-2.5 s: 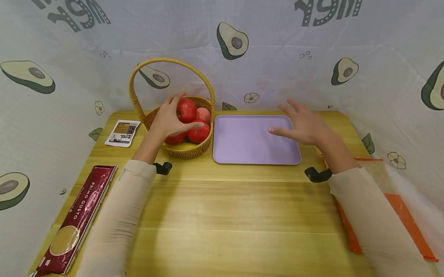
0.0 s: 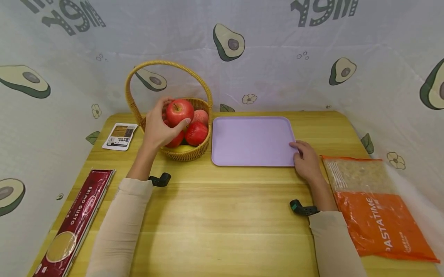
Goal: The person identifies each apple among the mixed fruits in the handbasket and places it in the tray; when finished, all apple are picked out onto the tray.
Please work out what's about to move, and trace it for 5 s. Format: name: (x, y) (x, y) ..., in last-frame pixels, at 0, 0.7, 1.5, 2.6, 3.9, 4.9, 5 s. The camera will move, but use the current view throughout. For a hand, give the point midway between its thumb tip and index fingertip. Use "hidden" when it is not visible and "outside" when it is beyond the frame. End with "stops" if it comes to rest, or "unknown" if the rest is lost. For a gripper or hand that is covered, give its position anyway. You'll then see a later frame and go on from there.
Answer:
red apple: (180, 113) (192, 121) (225, 131) (238, 119) stops
left hand: (189, 109) (200, 115) (235, 126) (245, 114) (243, 120) (211, 124) (205, 124)

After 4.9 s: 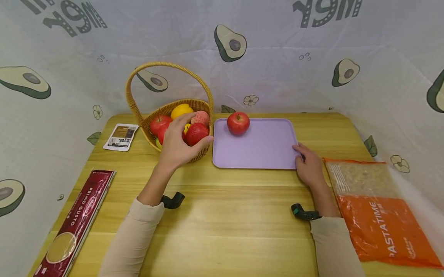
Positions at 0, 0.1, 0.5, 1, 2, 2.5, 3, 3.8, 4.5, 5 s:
red apple: (165, 135) (165, 135) (165, 135) (171, 134) (170, 132) (171, 134) (173, 134) (173, 131) (183, 127) (203, 130)
left hand: (212, 125) (206, 125) (194, 126) (186, 126) (183, 127) (184, 132) (184, 133) (185, 128) (195, 123) (216, 126)

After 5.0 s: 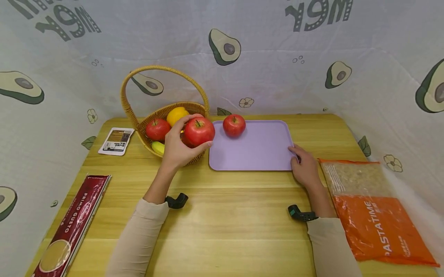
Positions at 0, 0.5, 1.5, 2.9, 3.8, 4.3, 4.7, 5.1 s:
red apple: (198, 132) (233, 131) (261, 125) stops
left hand: (212, 128) (245, 129) (271, 123) (271, 131) (198, 127) (195, 129) stops

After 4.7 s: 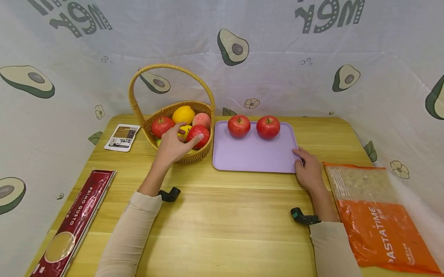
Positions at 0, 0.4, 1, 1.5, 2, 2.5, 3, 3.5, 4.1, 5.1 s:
red apple: (198, 137) (198, 137) (199, 137) (196, 136) (192, 133) (191, 132) (193, 129) (203, 129) (227, 137) (239, 144)
left hand: (201, 130) (202, 130) (202, 128) (201, 129) (202, 130) (202, 128) (203, 125) (213, 126) (239, 135) (249, 143)

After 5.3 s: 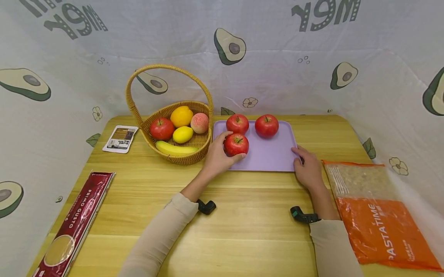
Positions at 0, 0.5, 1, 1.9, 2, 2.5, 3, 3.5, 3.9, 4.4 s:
left hand: (246, 144) (247, 144) (245, 143) (188, 126) (185, 126) (178, 126) (171, 122) (172, 125) stops

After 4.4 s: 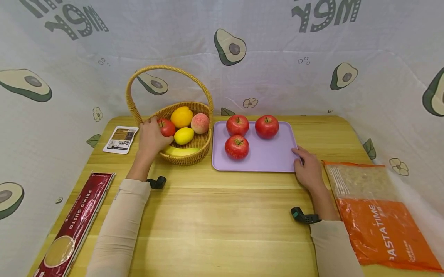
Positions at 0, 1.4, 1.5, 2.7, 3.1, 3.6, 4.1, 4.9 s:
red apple: (164, 129) (169, 125) (170, 125) (225, 134) (244, 137) (263, 142) (271, 145) (271, 146)
left hand: (170, 128) (179, 121) (181, 121) (236, 130) (255, 133) (273, 139) (282, 144) (280, 142)

